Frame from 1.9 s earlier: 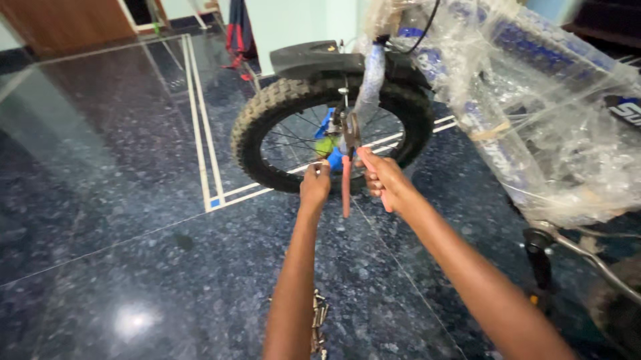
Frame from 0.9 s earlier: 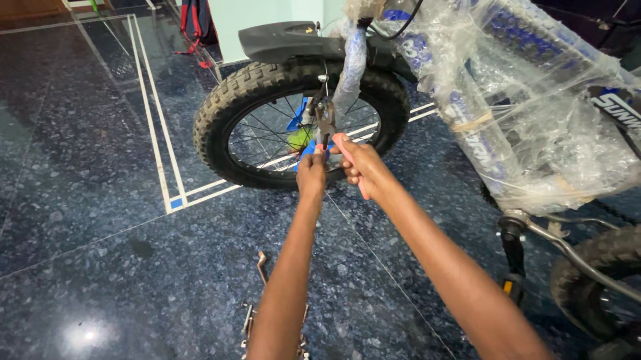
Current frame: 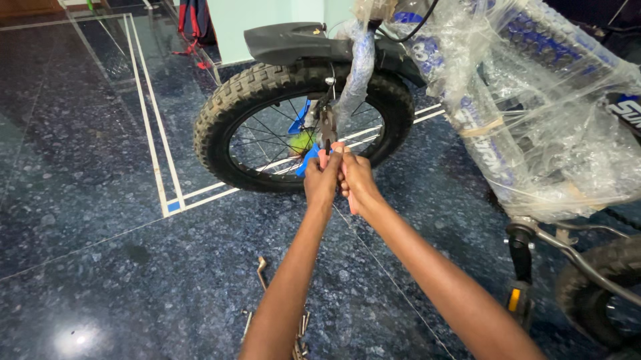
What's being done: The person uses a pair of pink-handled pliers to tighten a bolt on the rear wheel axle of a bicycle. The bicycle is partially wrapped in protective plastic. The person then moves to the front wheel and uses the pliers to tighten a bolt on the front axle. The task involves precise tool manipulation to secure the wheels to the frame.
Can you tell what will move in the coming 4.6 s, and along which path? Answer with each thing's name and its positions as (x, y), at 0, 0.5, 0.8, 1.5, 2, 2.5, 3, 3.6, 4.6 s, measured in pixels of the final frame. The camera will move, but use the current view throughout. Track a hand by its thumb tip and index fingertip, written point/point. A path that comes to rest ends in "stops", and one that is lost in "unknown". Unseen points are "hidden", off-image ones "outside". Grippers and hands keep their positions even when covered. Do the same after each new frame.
pink-handled pliers: (329, 145) (327, 145) (325, 146) (325, 144) (319, 138) (316, 139) (315, 140) (316, 143) (324, 137)
left hand: (338, 150)/(331, 164) (339, 146)/(330, 165) (333, 146)/(332, 162) (333, 149)/(319, 158) (325, 143)/(311, 153) (327, 144)/(315, 150) (327, 145)/(299, 149) (328, 151)/(298, 152) (318, 140)/(315, 157)
right hand: (347, 149)/(331, 154) (346, 148)/(335, 164) (343, 147)/(332, 155) (344, 144)/(333, 150) (336, 142)/(325, 148) (333, 142)/(323, 148) (334, 144)/(322, 146) (339, 153)/(325, 152) (339, 144)/(340, 141)

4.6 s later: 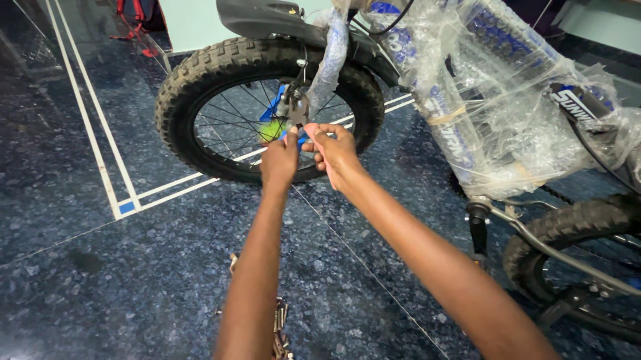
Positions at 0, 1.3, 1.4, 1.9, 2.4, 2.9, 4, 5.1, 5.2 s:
left hand: (294, 129)/(291, 147) (308, 133)/(304, 147) (308, 139)/(304, 144) (309, 173)/(302, 141) (312, 165)/(276, 144) (308, 163)/(273, 142) (315, 159)/(270, 138) (319, 167)/(281, 147) (318, 166)/(283, 148)
right hand: (317, 132)/(316, 129) (311, 130)/(312, 129) (313, 129)/(313, 129) (302, 129)/(296, 130) (297, 127)/(291, 136) (287, 130)/(286, 141) (293, 126)/(283, 134) (291, 138)/(301, 148) (291, 139)/(299, 149)

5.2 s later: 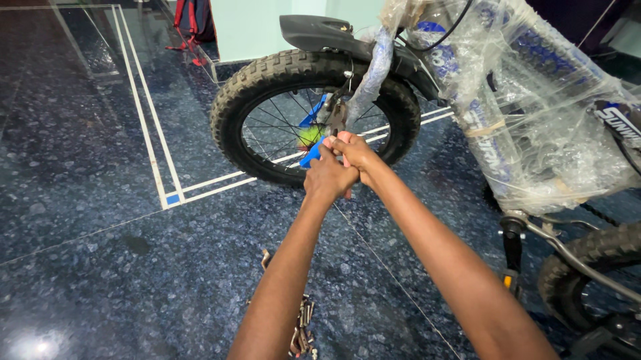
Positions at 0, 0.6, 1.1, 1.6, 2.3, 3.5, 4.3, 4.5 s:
pink-handled pliers: (337, 134) (334, 164) (333, 207) (324, 156) (304, 111) (308, 125) (316, 147) (324, 156)
bicycle front wheel with knobby tire: (316, 118) (316, 118) (315, 106) (304, 104) (296, 98) (302, 108) stops
left hand: (355, 166)/(321, 147) (354, 203)/(337, 180) (296, 105)/(288, 79) (275, 81)/(272, 45) (270, 98)/(270, 55) (271, 105)/(271, 61) (269, 113)/(263, 70) (272, 115)/(252, 78)
right hand: (329, 140)/(336, 150) (329, 173)/(328, 170) (328, 208)/(329, 195) (317, 156)/(316, 140) (300, 77)/(302, 55) (299, 102)/(300, 54) (311, 121)/(303, 66) (321, 128)/(317, 85)

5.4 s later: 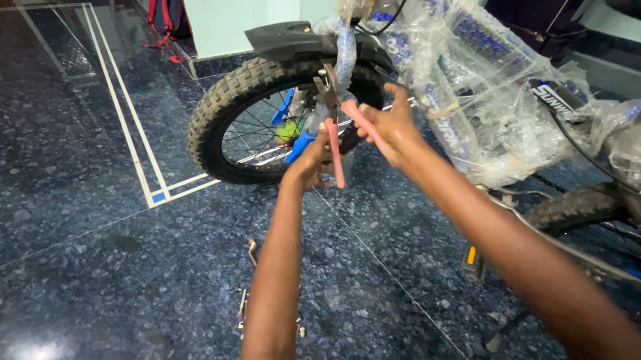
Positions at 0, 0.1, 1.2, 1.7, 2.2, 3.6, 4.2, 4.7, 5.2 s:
pink-handled pliers: (338, 113) (336, 120) (327, 108) (326, 108) (328, 105) (325, 105) (322, 109) stops
left hand: (321, 125)/(339, 145) (328, 127)/(343, 152) (322, 111)/(336, 128) (320, 110)/(330, 128) (322, 108)/(326, 133) (321, 99)/(331, 126) (336, 115)/(336, 122) (336, 117)/(334, 122) (355, 133)/(314, 119)
right hand: (360, 107)/(384, 87) (356, 118)/(378, 100) (339, 118)/(344, 107) (339, 120)/(345, 109) (343, 120)/(351, 106) (332, 123)/(339, 111) (332, 127)/(339, 116) (314, 158)/(321, 119) (312, 163)/(315, 139)

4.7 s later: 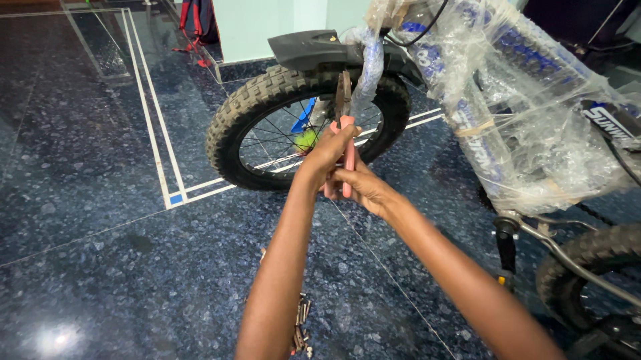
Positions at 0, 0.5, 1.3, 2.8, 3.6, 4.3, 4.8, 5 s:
pink-handled pliers: (342, 121) (343, 124) (342, 125) (335, 124) (325, 117) (338, 125) (331, 120) (329, 122)
left hand: (356, 129)/(353, 133) (375, 146)/(332, 130) (366, 148)/(329, 138) (341, 154)/(327, 131) (329, 136)/(313, 119) (341, 156)/(328, 128) (331, 157)/(317, 120) (328, 154)/(317, 125)
right hand: (331, 173)/(340, 131) (328, 177)/(332, 151) (358, 206)/(366, 192) (348, 96)/(342, 87) stops

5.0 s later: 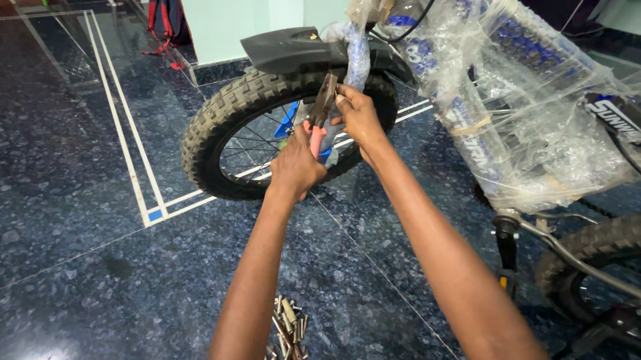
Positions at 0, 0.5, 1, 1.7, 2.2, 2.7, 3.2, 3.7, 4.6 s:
pink-handled pliers: (316, 128) (308, 122) (300, 115) (313, 126) (285, 157) (323, 177) (329, 163) (333, 151) (332, 150)
left hand: (317, 163)/(303, 132) (313, 146)/(294, 121) (297, 142)/(284, 114) (317, 157)/(301, 133) (301, 181)/(281, 161) (331, 199)/(333, 192) (336, 189)/(342, 181) (339, 176)/(345, 169) (347, 158)/(343, 159)
right hand: (337, 98)/(332, 87) (337, 98)/(332, 86) (337, 96)/(331, 85) (337, 97)/(331, 86) (336, 94)/(326, 86) (342, 160)/(343, 159) (343, 186)/(338, 176) (348, 174)/(343, 164) (345, 175)/(339, 163)

